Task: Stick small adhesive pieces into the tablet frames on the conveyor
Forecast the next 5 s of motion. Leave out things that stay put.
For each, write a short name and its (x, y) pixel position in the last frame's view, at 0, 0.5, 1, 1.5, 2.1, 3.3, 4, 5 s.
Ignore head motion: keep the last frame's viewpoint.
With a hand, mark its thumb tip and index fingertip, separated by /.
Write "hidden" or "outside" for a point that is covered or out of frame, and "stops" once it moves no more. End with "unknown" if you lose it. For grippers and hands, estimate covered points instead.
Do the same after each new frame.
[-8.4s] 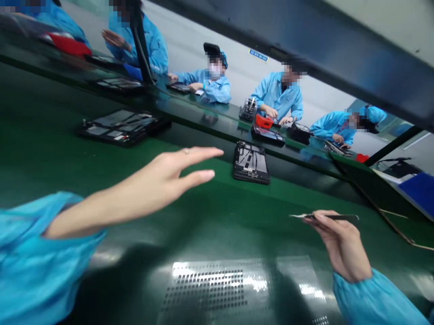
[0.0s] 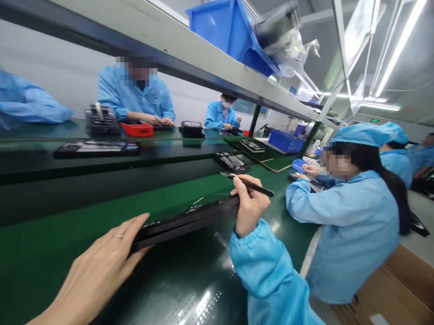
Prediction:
black tweezers: (250, 184) (264, 186) (277, 251) (242, 314) (245, 301) (253, 245) (249, 247) (250, 247)
stack of black tablet frames: (186, 222) (230, 214) (216, 253) (212, 259) (213, 256) (187, 265) stops
left hand: (140, 233)/(145, 216) (170, 243)/(186, 231) (207, 294)/(214, 280) (210, 298)/(216, 283) (214, 300)/(219, 281) outside/(186, 288) outside/(187, 288) outside/(188, 291)
right hand: (239, 178)/(236, 178) (258, 182)/(254, 183) (267, 258)/(265, 247) outside (238, 311)/(238, 313) (240, 256)/(237, 255) stops

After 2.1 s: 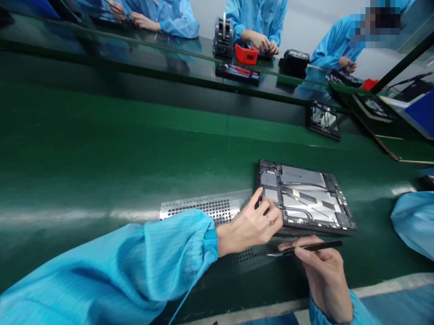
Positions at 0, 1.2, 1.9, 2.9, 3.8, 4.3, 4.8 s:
black tweezers: (307, 248) (374, 222) (374, 222) (372, 222) (375, 226) hidden hidden
stack of black tablet frames: (304, 197) (317, 191) (314, 192) (314, 190) (317, 189) hidden (158, 60)
left hand: (275, 223)/(282, 215) (248, 216)/(275, 204) (248, 219)/(277, 205) (248, 219)/(275, 207) (248, 218)/(276, 205) (222, 175)/(252, 167) (174, 98)/(176, 96)
right hand: (298, 249)/(294, 249) (337, 218)/(343, 217) (343, 214)/(346, 217) (340, 217)/(346, 218) (339, 220)/(340, 221) unknown

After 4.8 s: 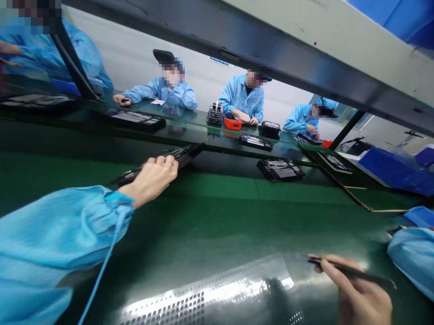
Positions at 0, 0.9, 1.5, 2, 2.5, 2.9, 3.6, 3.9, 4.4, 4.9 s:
black tweezers: hidden (283, 184) (290, 187) (297, 190) (276, 181) (277, 192) (281, 230) (313, 251) (324, 295) (267, 293)
stack of black tablet frames: (163, 161) (164, 157) (160, 159) (148, 158) stops
stack of black tablet frames: (281, 170) (277, 166) (281, 169) (287, 171) (291, 173) (300, 180) stops
left hand: (170, 167)/(172, 165) (187, 181)/(180, 180) (185, 181)/(176, 180) (185, 182)/(179, 184) (183, 182)/(177, 185) (187, 182)/(180, 184) (190, 183)/(184, 180) (201, 187)/(198, 185) (160, 320)/(210, 289) (202, 297)/(232, 273)

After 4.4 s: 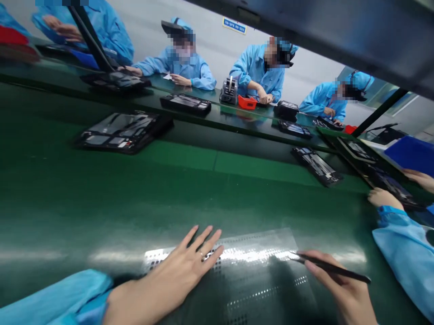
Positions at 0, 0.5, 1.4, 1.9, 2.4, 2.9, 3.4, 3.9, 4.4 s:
black tweezers: (329, 267) (274, 259) (268, 270) (273, 272) (267, 267) (294, 252) (353, 181) (327, 171) (294, 162)
stack of black tablet frames: (317, 165) (317, 165) (317, 165) (317, 165) (317, 165) (317, 165) (317, 165) (282, 157) (271, 152)
left hand: (182, 267)/(222, 250) (215, 255)/(242, 240) (210, 284)/(232, 266) (211, 285)/(232, 270) (212, 281)/(231, 265) (219, 263)/(233, 259) (279, 189)/(277, 184) (287, 179)/(286, 171) (258, 167)/(256, 161)
right hand: (308, 264)/(303, 258) (259, 262)/(258, 261) (253, 271)/(253, 269) (257, 273)/(257, 273) (253, 265)/(251, 270) (287, 249)/(286, 253) (354, 174)/(347, 175) (326, 164)/(321, 164) (294, 156)/(290, 157)

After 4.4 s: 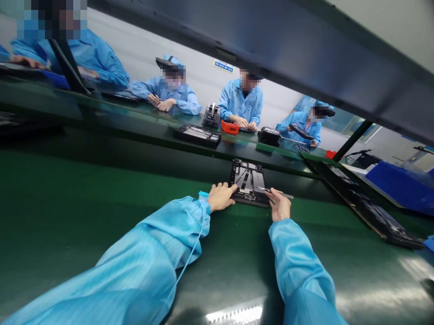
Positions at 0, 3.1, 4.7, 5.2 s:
black tweezers: (277, 192) hidden hidden outside
stack of black tablet frames: (248, 182) hidden outside (365, 316)

